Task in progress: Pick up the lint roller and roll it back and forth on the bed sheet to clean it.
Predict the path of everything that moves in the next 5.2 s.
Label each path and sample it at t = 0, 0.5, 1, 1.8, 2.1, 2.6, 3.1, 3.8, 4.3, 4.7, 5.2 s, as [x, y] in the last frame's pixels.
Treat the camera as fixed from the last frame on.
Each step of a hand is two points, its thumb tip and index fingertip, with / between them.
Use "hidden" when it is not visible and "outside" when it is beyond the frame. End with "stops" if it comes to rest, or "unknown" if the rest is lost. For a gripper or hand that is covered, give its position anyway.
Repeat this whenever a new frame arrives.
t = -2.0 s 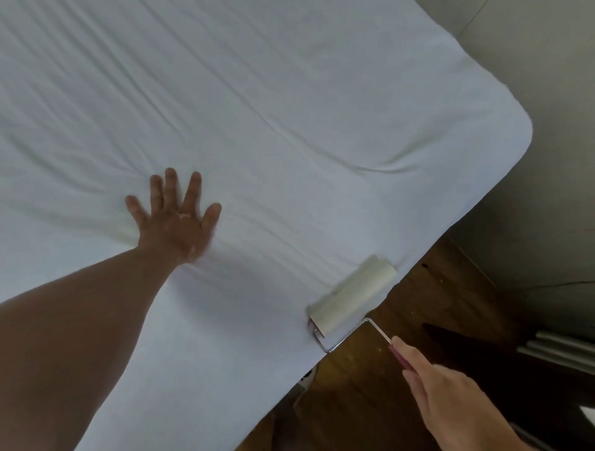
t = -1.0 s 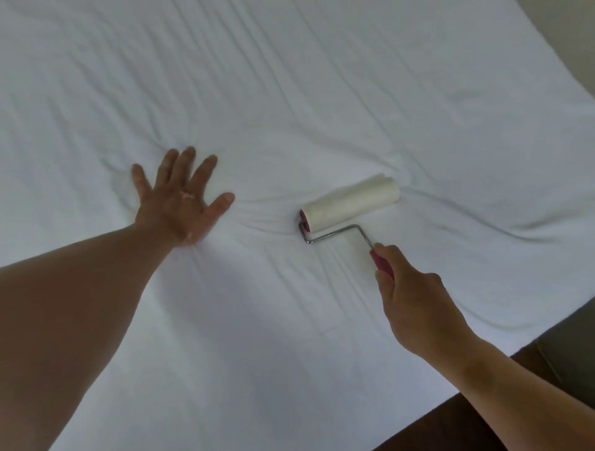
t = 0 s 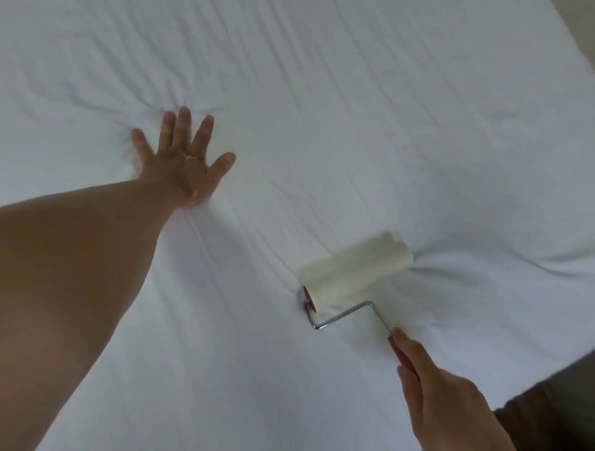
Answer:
lint roller with pink handle: [359, 277] [414, 414] [318, 199] [261, 72] [266, 91] outside [265, 78] [176, 7] [175, 22] [222, 135] [268, 256]
left hand: [229, 153]/[204, 118] [229, 170]/[202, 134] [247, 188]/[234, 152] [200, 108]/[180, 66] [197, 100]/[178, 61] [199, 101]/[179, 63] [187, 92]/[179, 61] [157, 108]/[130, 75] [157, 109]/[132, 77] [171, 157]/[145, 120] [176, 206]/[157, 166]
right hand: [403, 368]/[388, 322] outside [343, 261]/[341, 245] [288, 127]/[286, 119] [285, 153]/[287, 133] [247, 37]/[242, 24] [287, 139]/[282, 118] [205, 65]/[208, 86] [206, 73]/[210, 98] [244, 182]/[251, 220] [290, 320]/[304, 364]

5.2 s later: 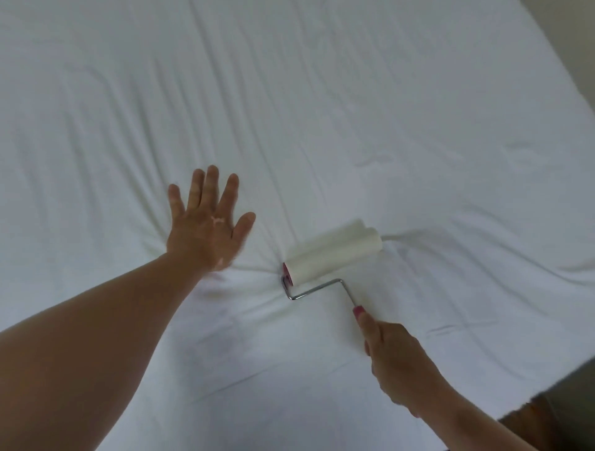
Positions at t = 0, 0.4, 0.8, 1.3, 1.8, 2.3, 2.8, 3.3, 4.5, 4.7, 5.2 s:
lint roller with pink handle: [333, 258] [312, 214] [346, 299] [395, 415] [386, 407] outside [377, 440] [385, 302] [255, 325] [205, 223] [203, 216]
left hand: [248, 211]/[229, 175] [251, 230]/[239, 194] [273, 256]/[255, 217] [274, 282]/[258, 244] [273, 281]/[259, 242] [270, 281]/[256, 243] [270, 288]/[256, 246] [270, 288]/[258, 246] [142, 260]/[121, 216] [129, 240]/[110, 199] [104, 192]/[86, 154]
right hand: [359, 312]/[366, 354] [336, 265]/[340, 288] [388, 379]/[383, 328] outside outside outside outside [406, 350]/[410, 389] [277, 383]/[293, 391] [222, 273]/[242, 304] [222, 267]/[222, 301]

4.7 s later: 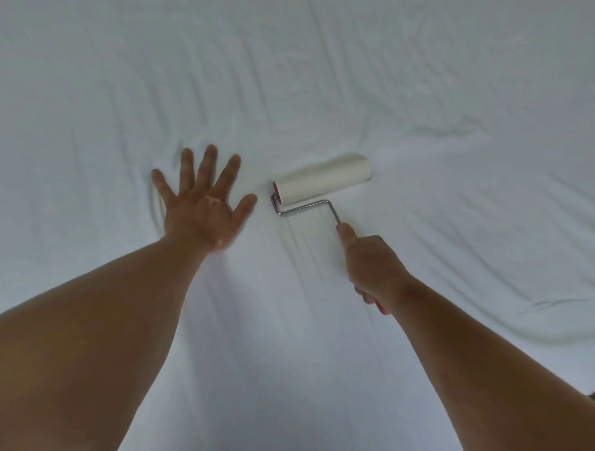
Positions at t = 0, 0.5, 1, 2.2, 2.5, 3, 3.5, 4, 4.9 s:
lint roller with pink handle: [323, 180] [317, 175] [308, 148] outside [283, 80] outside outside [197, 70] [241, 174]
left hand: [252, 193]/[232, 155] [228, 149]/[209, 113] [225, 117]/[202, 81] [221, 103]/[198, 69] [212, 98]/[195, 66] [161, 101]/[136, 68] [154, 98]/[139, 70] [155, 132]/[143, 102] [175, 170]/[154, 135]
right hand: [343, 225]/[348, 260] [336, 222]/[339, 253] [319, 177]/[319, 235] [263, 7]/[263, 29] [300, 123]/[313, 160] [184, 27]/[186, 45] [194, 41]/[199, 69] [226, 120]/[226, 142] [264, 227]/[267, 259]

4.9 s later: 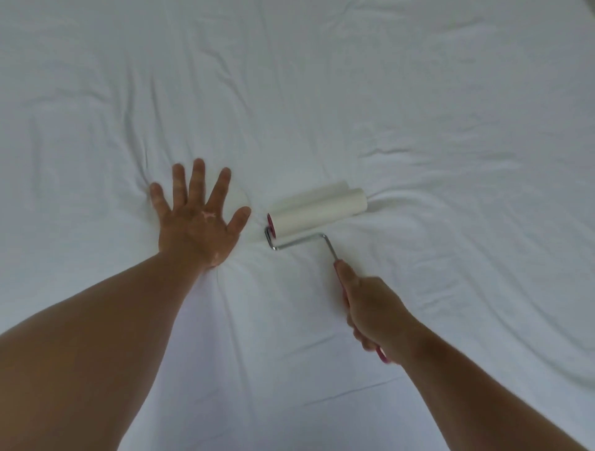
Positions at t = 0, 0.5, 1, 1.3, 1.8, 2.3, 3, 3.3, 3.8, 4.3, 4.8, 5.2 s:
lint roller with pink handle: [318, 214] [325, 227] [323, 212] [357, 316] [355, 321] [354, 308] [419, 319] [418, 388] outside outside [314, 434] outside
left hand: [244, 204]/[222, 166] [254, 223]/[223, 184] [260, 240]/[229, 201] [261, 241]/[229, 201] [274, 300]/[249, 249] [275, 310]/[253, 262] [280, 338]/[259, 287] [279, 336]/[258, 287] [280, 341]/[259, 290] [279, 346]/[259, 292] [269, 346]/[259, 292] [245, 348]/[241, 293]
right hand: [339, 268]/[346, 303] [342, 280]/[349, 321] [348, 264]/[350, 288] [380, 376]/[393, 435] [378, 383]/[391, 440] [374, 363]/[380, 410] [471, 396]/[448, 375] outside outside outside outside outside

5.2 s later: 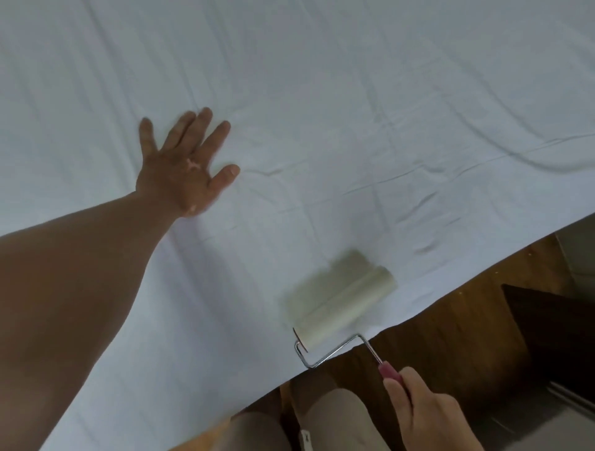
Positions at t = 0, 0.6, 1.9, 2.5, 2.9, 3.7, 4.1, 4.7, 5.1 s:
lint roller with pink handle: [345, 309] [305, 274] [197, 70] outside outside outside outside outside outside
left hand: [233, 162]/[221, 120] [177, 151]/[146, 107] [102, 33]/outside [103, 30]/outside [104, 35]/outside [93, 15]/outside [32, 42]/outside [36, 40]/outside [34, 40]/outside
right hand: [398, 388]/[392, 387] [333, 340]/[337, 353] [215, 122]/[231, 146] outside outside outside outside outside [94, 36]/[90, 10]

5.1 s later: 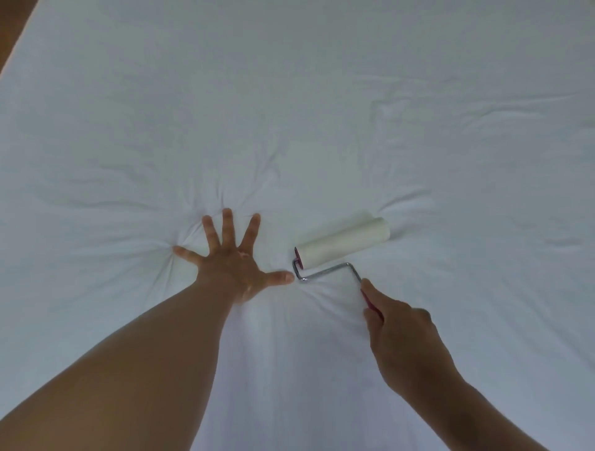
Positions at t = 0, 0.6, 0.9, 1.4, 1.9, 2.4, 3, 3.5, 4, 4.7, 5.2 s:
lint roller with pink handle: [342, 244] [356, 297] [337, 253] [359, 317] outside outside outside outside outside outside outside
left hand: [295, 272]/[253, 214] [250, 313]/[235, 271] [250, 308]/[237, 268] [261, 355]/[239, 305] [271, 394]/[248, 337] outside/[263, 408] outside outside outside outside outside
right hand: [370, 303]/[362, 273] [380, 367]/[372, 331] [360, 309]/[351, 297] [384, 385]/[369, 361] outside outside outside outside outside outside outside

